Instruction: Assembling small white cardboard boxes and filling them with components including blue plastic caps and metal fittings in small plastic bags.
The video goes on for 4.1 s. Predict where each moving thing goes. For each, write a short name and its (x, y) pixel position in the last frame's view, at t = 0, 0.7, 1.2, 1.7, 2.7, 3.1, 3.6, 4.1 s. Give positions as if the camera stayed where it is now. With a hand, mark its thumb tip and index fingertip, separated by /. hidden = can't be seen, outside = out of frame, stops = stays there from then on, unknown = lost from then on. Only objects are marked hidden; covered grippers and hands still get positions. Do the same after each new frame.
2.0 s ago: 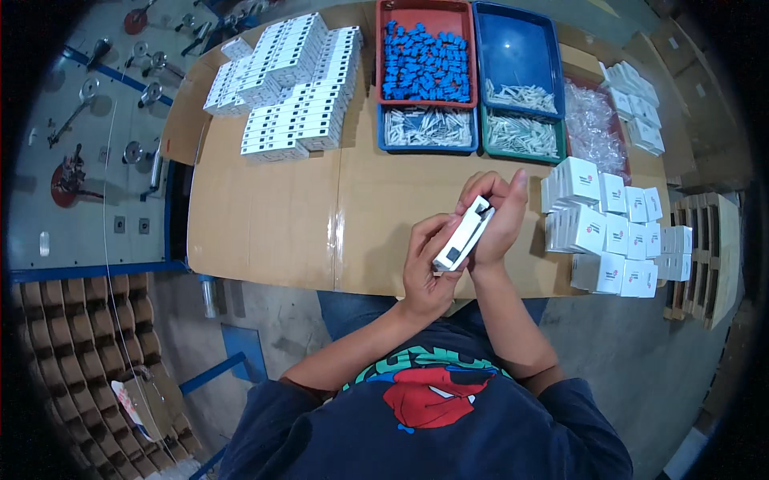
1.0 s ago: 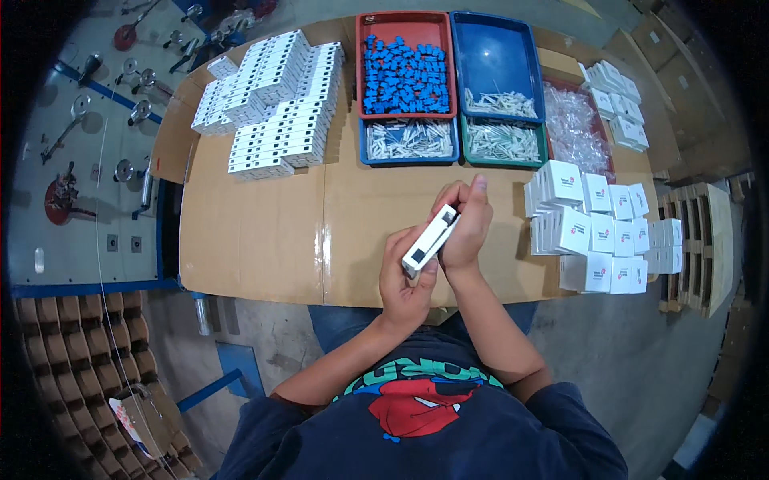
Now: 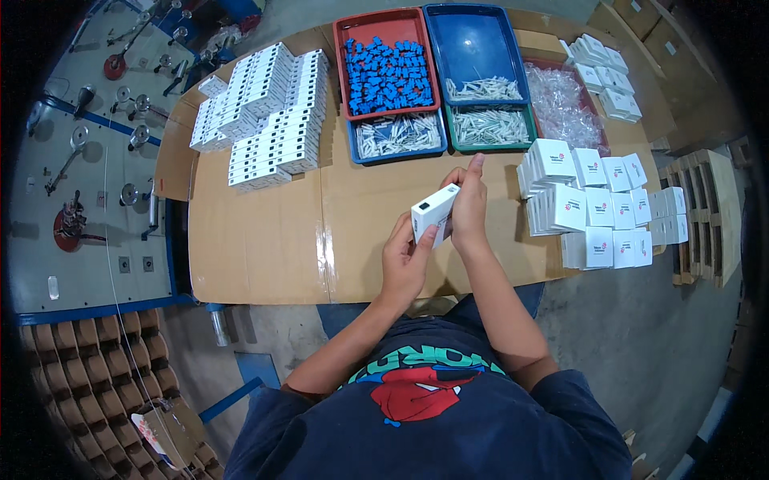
small white box: (434, 214) (430, 186) (294, 100) (294, 102) (300, 104) hidden hidden hidden
left hand: (431, 228)/(431, 214) (336, 239)/(331, 228) (332, 245)/(316, 238) (335, 249)/(318, 240) (337, 250)/(318, 243) (324, 249)/(306, 238) (310, 246)/(302, 240) (390, 269)/(378, 245)
right hand: (478, 158)/(448, 188) (439, 193)/(436, 179) (307, 107)/(313, 92) (287, 109)/(293, 97) (300, 119)/(306, 112) (388, 216)/(387, 213) (531, 252)/(536, 243) (561, 233)/(574, 194)

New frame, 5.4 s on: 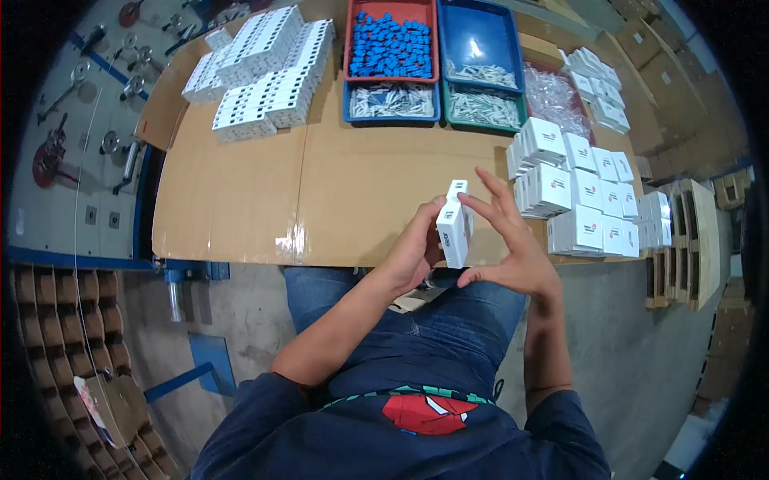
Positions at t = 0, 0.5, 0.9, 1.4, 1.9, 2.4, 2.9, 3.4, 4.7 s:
small white box: (454, 224) (433, 215) (422, 218) (405, 221) (409, 220) (411, 226) stops
left hand: (434, 195)/(458, 201) (403, 198)/(426, 193) (377, 191)/(416, 195) (392, 198)/(414, 204) (396, 212)/(419, 207) (396, 221)/(418, 214) (395, 223)/(419, 218) (423, 247)/(391, 193) (390, 224)/(416, 216)
right hand: (461, 273)/(462, 198) (421, 253)/(432, 191) (420, 248)/(416, 204) (396, 261)/(405, 193) (393, 263)/(400, 194) (400, 261)/(400, 205) unknown

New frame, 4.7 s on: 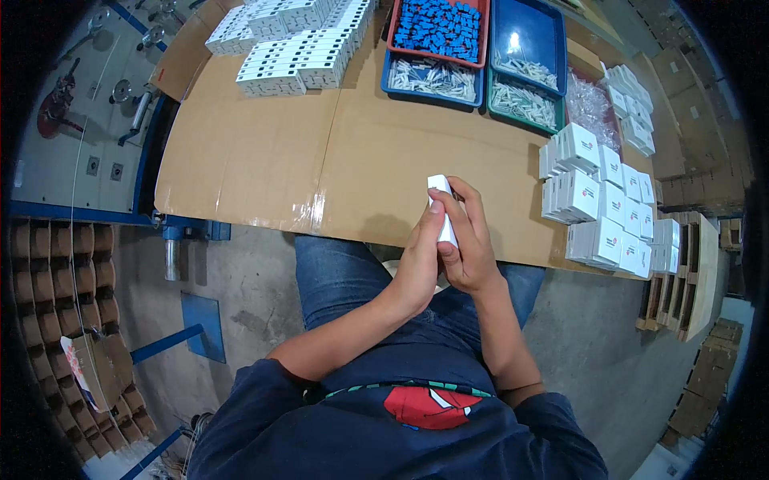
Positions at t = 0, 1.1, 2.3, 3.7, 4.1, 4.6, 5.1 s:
small white box: (443, 211) (448, 203) (441, 228) (441, 217) (440, 217) (443, 214) (433, 221)
left hand: (430, 203)/(454, 199) (443, 198)/(457, 199) (423, 204)/(455, 200) (432, 212)/(456, 215) (430, 216)/(455, 215) (420, 202)/(452, 202) (396, 186)/(442, 196)
right hand: (434, 246)/(434, 190) (451, 229)/(444, 181) (430, 273)/(434, 196) (439, 246)/(434, 201) (444, 244)/(433, 203) (452, 245)/(447, 177) (433, 268)/(440, 187)

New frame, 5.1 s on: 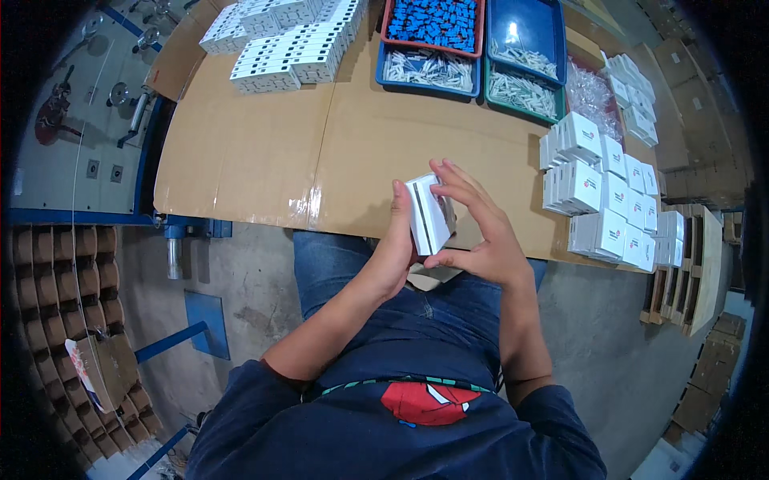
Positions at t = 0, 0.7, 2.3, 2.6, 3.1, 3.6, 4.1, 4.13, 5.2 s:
small white box: (429, 215) (434, 221) (438, 219) (438, 231) (447, 229) (450, 221) (427, 210) (423, 209) (426, 204)
left hand: (389, 179)/(439, 189) (405, 194)/(449, 196) (450, 246)/(426, 175) (445, 250)/(428, 178) (456, 272)/(448, 209) (447, 249)/(434, 204) (444, 243)/(417, 157) (433, 230)/(410, 155) (395, 180)/(428, 176)
right hand: (429, 262)/(434, 179) (432, 268)/(433, 182) (429, 252)/(448, 209) (426, 263)/(452, 218) (429, 267)/(472, 213) (429, 260)/(461, 215) (419, 255)/(451, 182) (417, 256)/(446, 184) (439, 201)/(427, 171)

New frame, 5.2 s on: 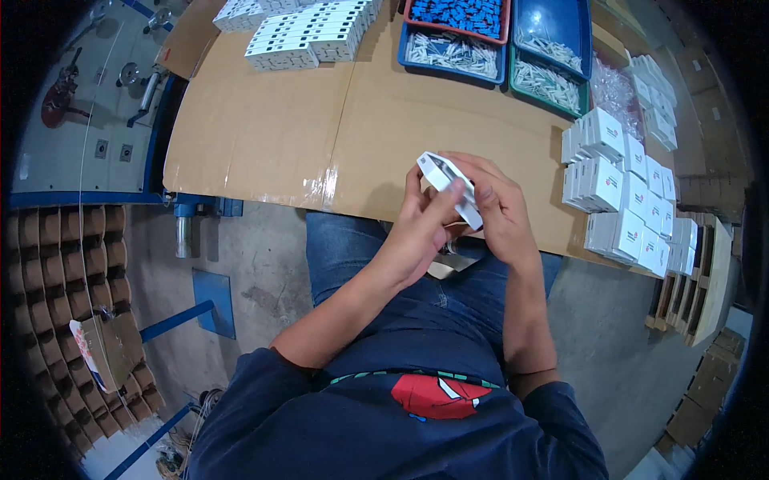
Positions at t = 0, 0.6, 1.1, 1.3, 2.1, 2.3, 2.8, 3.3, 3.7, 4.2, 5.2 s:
small white box: (451, 190) (444, 183) (451, 185) (455, 191) (459, 220) (445, 229) (430, 252) (432, 257) (408, 196) (446, 207) (455, 211)
left hand: (420, 163)/(452, 162) (412, 160)/(460, 165) (433, 169)/(458, 179) (440, 176)/(464, 182) (473, 255)/(451, 170) (475, 263)/(439, 178) (451, 254)/(422, 213) (456, 287)/(421, 219) (391, 210)/(399, 151) (409, 170)/(461, 184) (468, 254)/(420, 161)
right hand: (466, 188)/(452, 156) (462, 230)/(455, 148) (490, 214)/(456, 158) (498, 213)/(458, 162) (445, 220)/(454, 158) (438, 226)/(435, 175) (436, 238)/(411, 201) (445, 235)/(416, 205) (457, 233)/(447, 169) (445, 249)/(444, 182) (467, 221)/(460, 162)

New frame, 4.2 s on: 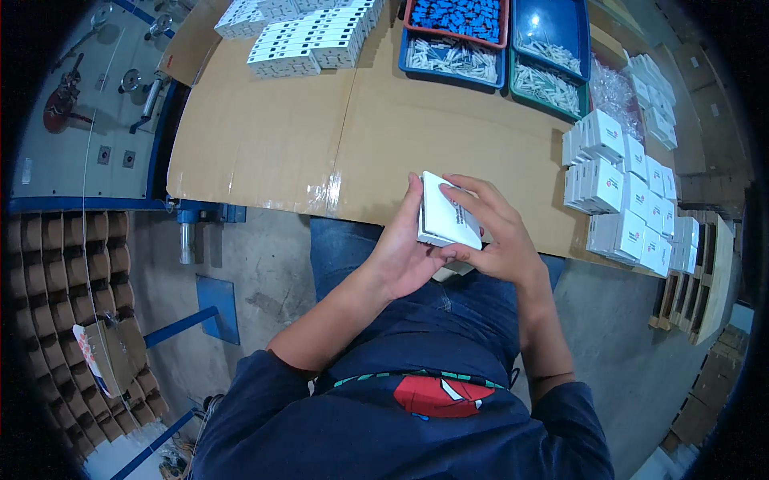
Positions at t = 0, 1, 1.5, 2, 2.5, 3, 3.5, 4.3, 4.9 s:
small white box: (447, 212) (456, 216) (425, 226) (422, 237) (425, 238) (402, 197) (429, 210) (429, 205) (438, 206)
left hand: (410, 176)/(461, 189) (470, 258)/(420, 167) (450, 285)/(412, 177) (441, 285)/(411, 191) (443, 287)/(414, 192) (350, 195)/(390, 157) (388, 180)/(432, 169) (415, 200)/(418, 151) (419, 180)/(452, 184)
right hand: (446, 253)/(444, 188) (468, 226)/(460, 167) (424, 222)/(425, 181) (432, 224)/(418, 198) (448, 217)/(416, 229) (413, 237)/(447, 172) (421, 248)/(430, 180) (433, 250)/(451, 170) (423, 243)/(431, 178)

